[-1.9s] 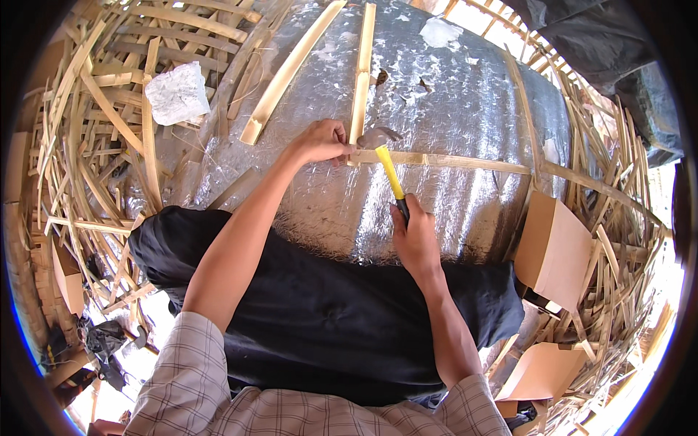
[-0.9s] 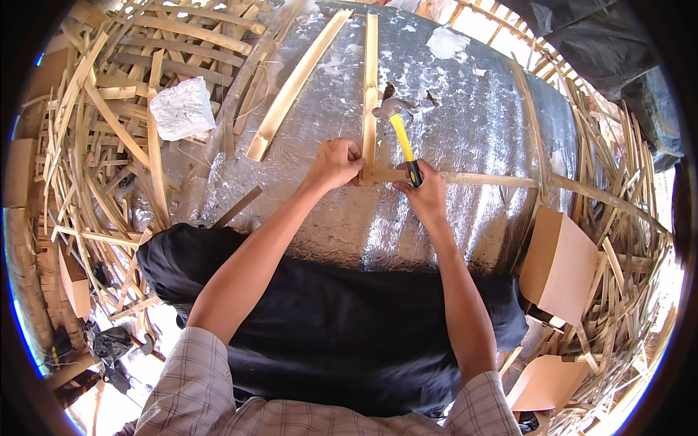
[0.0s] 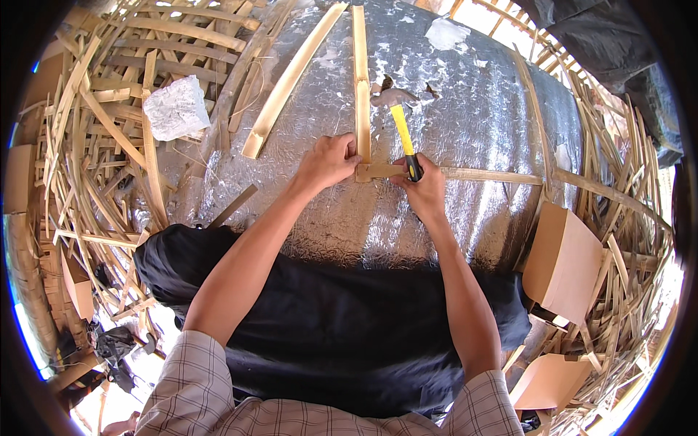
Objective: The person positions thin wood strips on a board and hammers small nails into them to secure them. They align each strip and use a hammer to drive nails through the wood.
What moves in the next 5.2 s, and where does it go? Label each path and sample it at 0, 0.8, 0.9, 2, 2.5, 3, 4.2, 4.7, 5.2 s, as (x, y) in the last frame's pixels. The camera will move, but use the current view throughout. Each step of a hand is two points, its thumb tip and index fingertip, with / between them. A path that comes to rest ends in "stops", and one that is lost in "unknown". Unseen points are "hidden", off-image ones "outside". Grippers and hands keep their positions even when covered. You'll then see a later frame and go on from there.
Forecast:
yellow-handled claw hammer: (402, 131) (395, 133) (396, 133) (399, 187) (392, 193) (399, 188) stops
left hand: (357, 161)/(348, 162) (354, 164)/(355, 150) (355, 166)/(355, 150) (359, 168)/(358, 140) (361, 171)/(359, 145) (357, 167)/(356, 145) (348, 149)/(349, 141) (364, 176)/(343, 158) (365, 184)/(350, 155)
right hand: (390, 180)/(399, 166) (386, 182)/(395, 167) (386, 181)/(396, 167) (405, 222)/(416, 218) (404, 226)/(413, 221) (403, 225)/(414, 216) (402, 219)/(410, 219) stops

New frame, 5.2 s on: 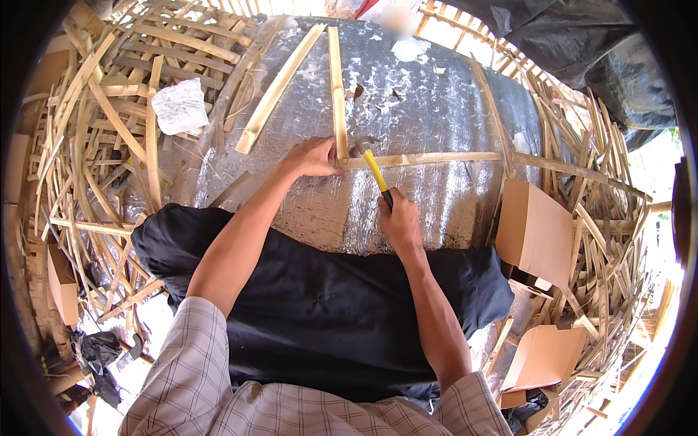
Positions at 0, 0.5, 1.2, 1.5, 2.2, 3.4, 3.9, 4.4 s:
left hand: (344, 178)/(331, 154) (342, 174)/(329, 156) (340, 157)/(328, 157) stops

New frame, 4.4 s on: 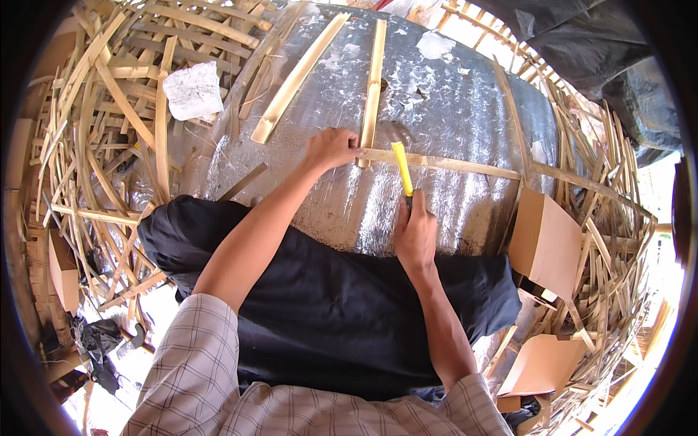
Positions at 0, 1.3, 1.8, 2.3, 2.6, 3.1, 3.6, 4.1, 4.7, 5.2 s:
yellow-handled claw hammer: (402, 168) (391, 175) (400, 166) (404, 127) (402, 130) stops
left hand: (362, 154)/(349, 156) (362, 155)/(349, 157) (360, 154)/(348, 155) (346, 147)/(381, 143) (342, 145)/(373, 141) (345, 145)/(371, 140) (356, 152)/(372, 141) (355, 153)/(373, 143) (356, 154)/(373, 142) (361, 158)/(369, 131)
right hand: (402, 203)/(409, 198) (398, 206)/(406, 201) (402, 200)/(408, 200) (397, 167)/(410, 157) (389, 170)/(401, 159) stops

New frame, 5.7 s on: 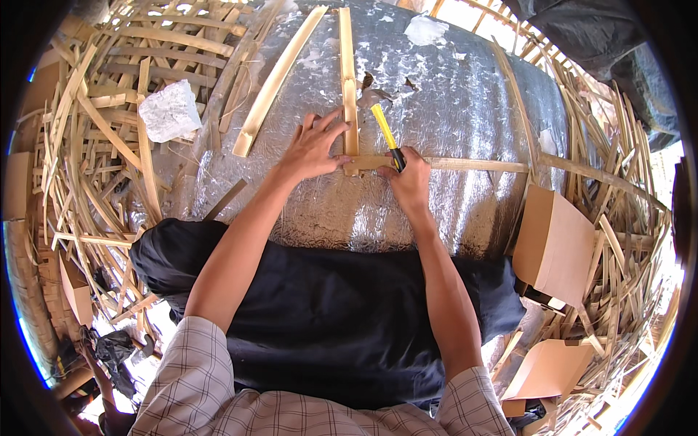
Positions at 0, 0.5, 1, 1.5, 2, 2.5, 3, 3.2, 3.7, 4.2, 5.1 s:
yellow-handled claw hammer: (384, 126) (384, 130) (381, 135) (374, 140) (416, 130) (473, 160) (466, 137) (502, 162) (508, 159) (576, 236) (581, 300)
straight bamboo strip with a knot: (349, 84) (362, 85) (367, 86) stops
brown cardboard box with barcode label: (553, 249) (553, 249) (553, 249) (553, 249) (553, 249) (553, 249) (553, 249) (553, 249) (553, 249) (557, 259) (591, 220)
left hand: (348, 163)/(347, 127) (348, 167)/(356, 132) (339, 165)/(358, 133) (333, 164)/(357, 133) (339, 163)/(355, 131) (419, 203)/(430, 200) (476, 205)/(481, 202) (486, 207)/(490, 202) (503, 193)/(510, 181) (516, 280)/(494, 261) (523, 188)/(514, 180)
right hand: (379, 170)/(391, 157) (381, 174)/(392, 161) (379, 175)/(391, 166) (376, 178)/(390, 170) (402, 174)/(420, 167) (451, 187)/(451, 198) (479, 193)/(483, 195) (495, 202)/(499, 204) (494, 204)/(497, 205) (534, 285)/(540, 284) (529, 345)/(540, 338)

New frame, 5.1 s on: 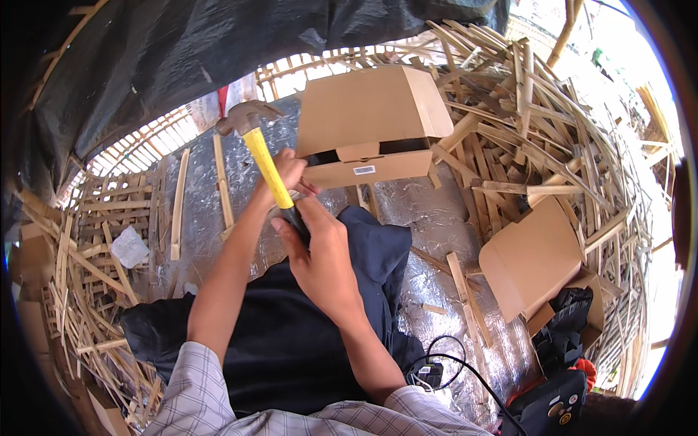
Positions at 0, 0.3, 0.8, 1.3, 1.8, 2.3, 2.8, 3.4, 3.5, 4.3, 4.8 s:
yellow-handled claw hammer: (267, 168) (286, 167) (265, 197) (260, 212) (274, 211) (275, 206) (279, 186) (257, 172) (259, 171) (278, 178) (283, 178)
long pale bamboo strip: (287, 197) (287, 197) (287, 197) (287, 197) (287, 197) (287, 197) (287, 197) (284, 208) (284, 209) (292, 211) (298, 213)
brown cardboard box with barcode label: (371, 125) (197, 157) (83, 330) outside outside outside outside stops
left hand: (299, 162)/(302, 163) (162, 217)/(162, 216) (114, 397)/(118, 396) outside outside outside (134, 319)/(132, 317) (231, 258)/(229, 217) (231, 259)/(229, 217) (229, 253)/(234, 215) (232, 250)/(235, 215)
right hand: (277, 222)/(291, 213) (286, 212)/(297, 217) (274, 227)/(282, 230) (270, 240)/(280, 246) (280, 239)/(293, 246) (278, 234)/(288, 244) (275, 219)/(286, 228) (265, 206)/(271, 195) (264, 205)/(269, 194) (282, 206)/(291, 198) (288, 208)/(297, 201)

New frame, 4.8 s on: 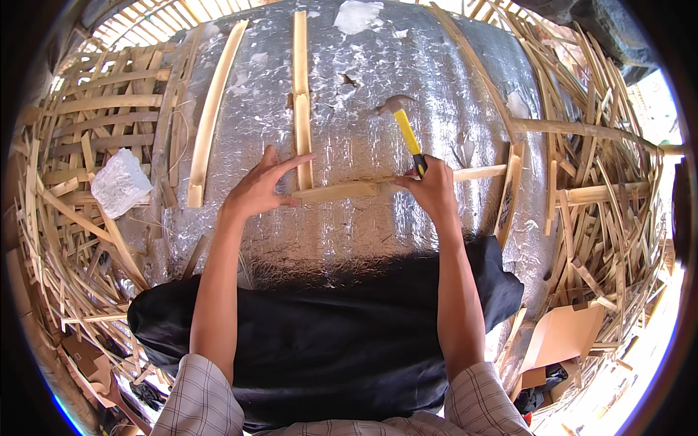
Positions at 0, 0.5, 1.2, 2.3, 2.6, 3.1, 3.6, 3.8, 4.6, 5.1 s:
yellow-handled claw hammer: (407, 132) (412, 128) (366, 139) (379, 143) (489, 160) (505, 176) (494, 165) (495, 154) (494, 149) (473, 150)
long pale bamboo strip: (401, 183) (403, 183) (389, 184) (376, 166) (341, 139) (343, 133) stops
short wide bamboo strip: (508, 194) (508, 194) (508, 194) (508, 194) (508, 194) (496, 177) (499, 148) (497, 138) (506, 144) (512, 184)
left hand: (295, 207)/(314, 156) (295, 199)/(312, 154) (299, 204)/(308, 155) (269, 136)/(274, 128) (223, 124)/(228, 113) (224, 124)/(227, 114) (223, 127)/(225, 120) stops
right hand: (398, 179)/(416, 175) (403, 180)/(419, 173) (385, 195)/(392, 172) (406, 172)/(414, 160) (492, 187)/(496, 189) (480, 211)/(502, 207) (502, 189)/(512, 185) (507, 177)/(515, 174) (489, 181)/(504, 178) (476, 187)/(485, 179)

